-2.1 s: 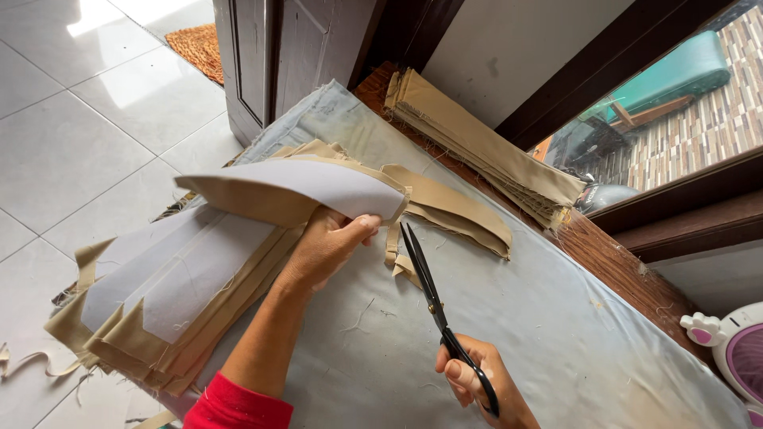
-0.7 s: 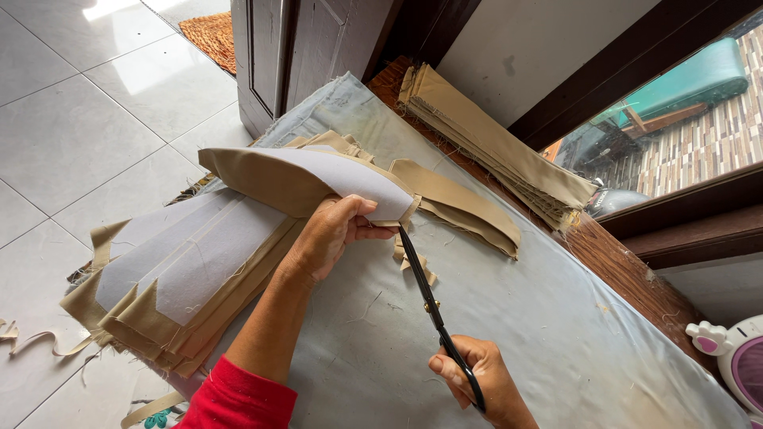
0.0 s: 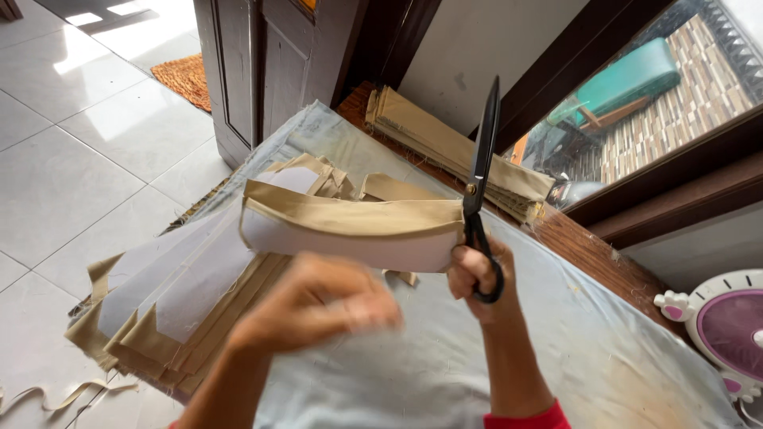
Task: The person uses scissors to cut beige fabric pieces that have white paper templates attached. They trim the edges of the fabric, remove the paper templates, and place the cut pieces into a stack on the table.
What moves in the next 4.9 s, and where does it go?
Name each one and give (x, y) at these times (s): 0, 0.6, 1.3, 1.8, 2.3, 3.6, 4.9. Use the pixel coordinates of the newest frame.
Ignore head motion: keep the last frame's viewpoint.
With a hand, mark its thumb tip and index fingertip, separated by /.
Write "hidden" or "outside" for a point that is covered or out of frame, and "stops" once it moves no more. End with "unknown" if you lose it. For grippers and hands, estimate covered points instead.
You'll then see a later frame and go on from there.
black tailor scissors: (475, 194) (498, 168) (422, 329) (425, 328) (424, 327) (520, 335) (433, 359)
beige fabric piece with white backing: (355, 231) (347, 216) (330, 187) (334, 188) (334, 189) (352, 201) (379, 238)
left hand: (388, 323)/(385, 335) (370, 246)/(370, 236) (356, 211)/(371, 223) (358, 216)/(373, 223) (358, 217)/(372, 227) (372, 232)/(362, 207) (344, 195)/(354, 210)
right hand: (456, 254)/(465, 263) (481, 219)/(468, 219) (433, 379)/(435, 388) (438, 379)/(441, 387) (434, 379)/(444, 389) (520, 398)/(531, 398) (393, 249)/(393, 249)

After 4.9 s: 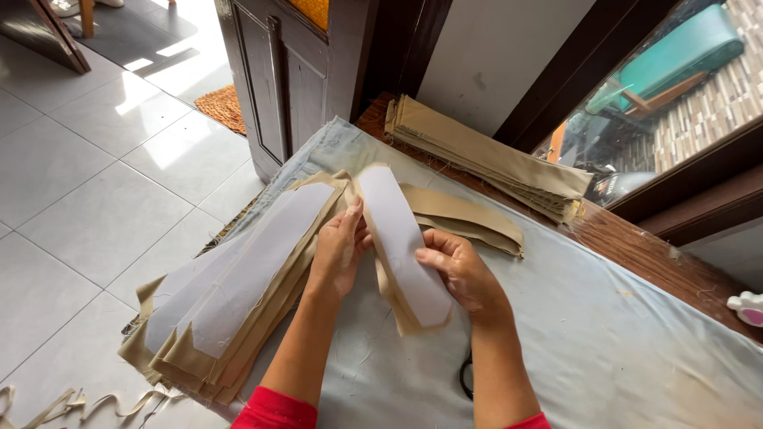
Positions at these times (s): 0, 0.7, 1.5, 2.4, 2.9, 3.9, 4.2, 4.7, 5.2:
beige fabric piece with white backing: (401, 248) (391, 312) (394, 318) (404, 296) (425, 302) (410, 283) (361, 242) (335, 215) (336, 211)
left hand: (363, 207)/(375, 221) (400, 234)/(393, 239) (393, 248)/(391, 249) (390, 241)/(384, 233) (405, 257)/(394, 245) (396, 248)/(369, 204) (339, 222)/(338, 216) (346, 234)/(349, 224) (331, 216)/(337, 206)
right hand: (415, 258)/(415, 258) (402, 235)/(402, 225) (395, 248)/(377, 243) (404, 251)/(400, 242) (419, 249)/(413, 238) (411, 260)/(408, 244) (407, 275)/(406, 270) (399, 269)/(397, 227) (398, 302)/(393, 271)

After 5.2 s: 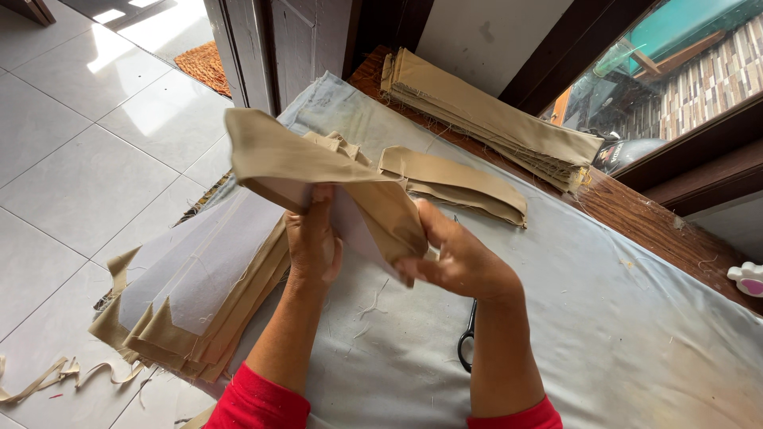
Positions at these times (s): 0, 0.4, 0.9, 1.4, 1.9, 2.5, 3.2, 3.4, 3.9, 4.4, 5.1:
beige fabric piece with white backing: (328, 181) (375, 178) (406, 192) (375, 212) (364, 292) (307, 230) (402, 275) (359, 261) (400, 284) (425, 279) (439, 278)
left hand: (322, 186)/(330, 175) (421, 272)/(412, 220) (427, 263)/(437, 261) (452, 275)/(447, 270) (425, 272)/(424, 240) (433, 262)/(415, 241) (333, 201)/(318, 206) (342, 200)/(316, 188) (350, 210)/(340, 194) (377, 239)/(382, 208) (390, 225)/(387, 222)
right hand: (397, 281)/(392, 248) (414, 222)/(425, 210) (407, 266)/(399, 272) (429, 242)/(415, 213) (422, 258)/(417, 250) (418, 255)/(410, 243) (408, 231)/(391, 227) (390, 264)/(379, 260) (395, 250)/(395, 254) (425, 246)/(422, 251) (438, 246)/(434, 251)

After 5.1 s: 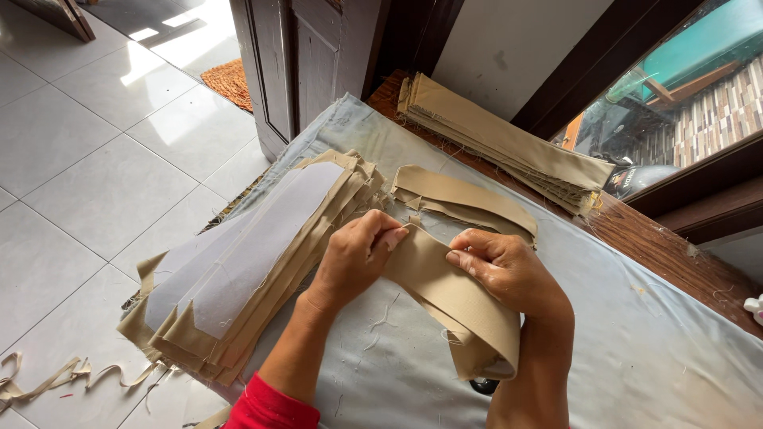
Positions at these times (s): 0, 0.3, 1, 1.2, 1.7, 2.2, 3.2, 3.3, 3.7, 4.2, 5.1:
beige fabric piece with white backing: (451, 292) (440, 282) (430, 229) (436, 221) (460, 250) (449, 256) (432, 253) (435, 256) (438, 252) (440, 258) (426, 268)
left hand: (405, 238)/(402, 235) (415, 251)/(404, 244) (327, 204)/(327, 206) (322, 203)/(323, 205) (446, 255)/(440, 208) (458, 251)/(460, 224) (447, 238)/(449, 223) (443, 237)/(446, 225) (438, 234)/(440, 233) (431, 230)/(428, 238) (427, 248)/(430, 240)
right hand: (451, 260)/(446, 265) (431, 253)/(424, 244) (504, 240)/(514, 242) (513, 226)/(527, 225) (482, 255)/(484, 242) (469, 248)/(473, 222) (449, 238)/(453, 231) (445, 239)/(447, 232) (452, 235)/(458, 233) (445, 236)/(446, 235) (446, 240)/(439, 239)

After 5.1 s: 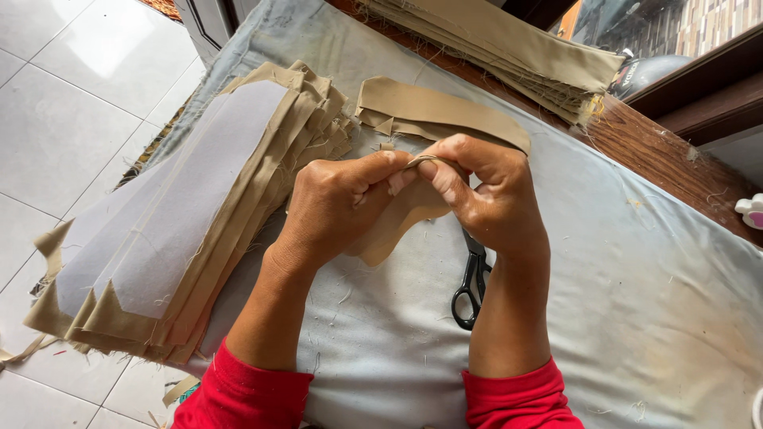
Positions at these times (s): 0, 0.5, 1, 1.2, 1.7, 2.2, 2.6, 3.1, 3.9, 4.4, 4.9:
black tailor scissors: (475, 262) (475, 262) (475, 262) (475, 262) (475, 262) (475, 262) (475, 262) (475, 262) (475, 262) (473, 249) (471, 237)
beige fabric piece with white backing: (403, 212) (437, 178) (435, 155) (437, 150) (404, 154) (465, 97) (437, 99) (450, 116) stops
beige fabric piece with white backing: (193, 194) (193, 194) (193, 194) (193, 194) (193, 194) (193, 194) (193, 194) (274, 102) (225, 188) (340, 212) (353, 212)
left hand: (405, 183)/(408, 172) (360, 207)/(356, 198) (315, 138)/(323, 141) (330, 174)/(331, 156) (284, 143)/(270, 140) (383, 74)/(384, 70) (362, 105)/(357, 86) (282, 146)/(252, 81) (220, 240)/(215, 209) (352, 261)/(362, 244) (368, 271)/(367, 269)
right hand: (427, 172)/(419, 171) (540, 126)/(536, 140) (557, 149)/(555, 137) (559, 145)/(561, 132) (525, 163)/(523, 164) (535, 141)/(535, 133) (512, 149)/(519, 133) (449, 125)/(440, 103) (328, 107)/(324, 91) (369, 174)/(373, 159) (466, 278)/(474, 266)

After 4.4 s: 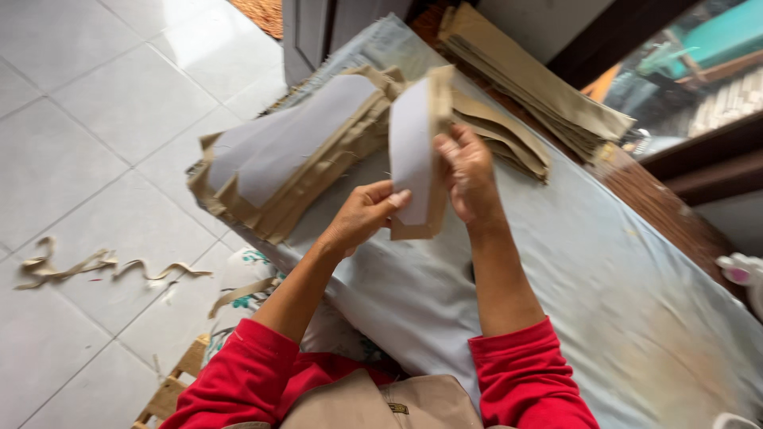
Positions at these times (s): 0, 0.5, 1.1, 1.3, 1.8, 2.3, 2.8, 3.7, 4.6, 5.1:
black tailor scissors: (495, 224) (493, 221) (498, 234) (489, 236) (482, 182) (513, 177) (519, 162) (475, 205) (450, 211) (449, 213)
beige fabric piece with white backing: (417, 153) (416, 167) (409, 163) (410, 164) (419, 215) (358, 155) (376, 173) (352, 142) (346, 142) (337, 145)
left hand: (409, 202)/(415, 195) (410, 224)/(408, 226) (400, 215)/(397, 219) (405, 217)/(404, 213) (401, 249)/(414, 223) (343, 204)/(351, 201) (297, 164)/(304, 137) (417, 135)/(415, 125) (411, 132)/(405, 122) (409, 138)/(395, 124)
right hand: (434, 142)/(439, 133) (483, 253)/(490, 247) (488, 271)/(497, 264) (496, 273)/(484, 260) (465, 201)/(456, 215) (468, 195)/(481, 197) (469, 200)/(486, 194) (467, 248)/(457, 243) (447, 260)/(440, 259) (444, 259)/(442, 262)

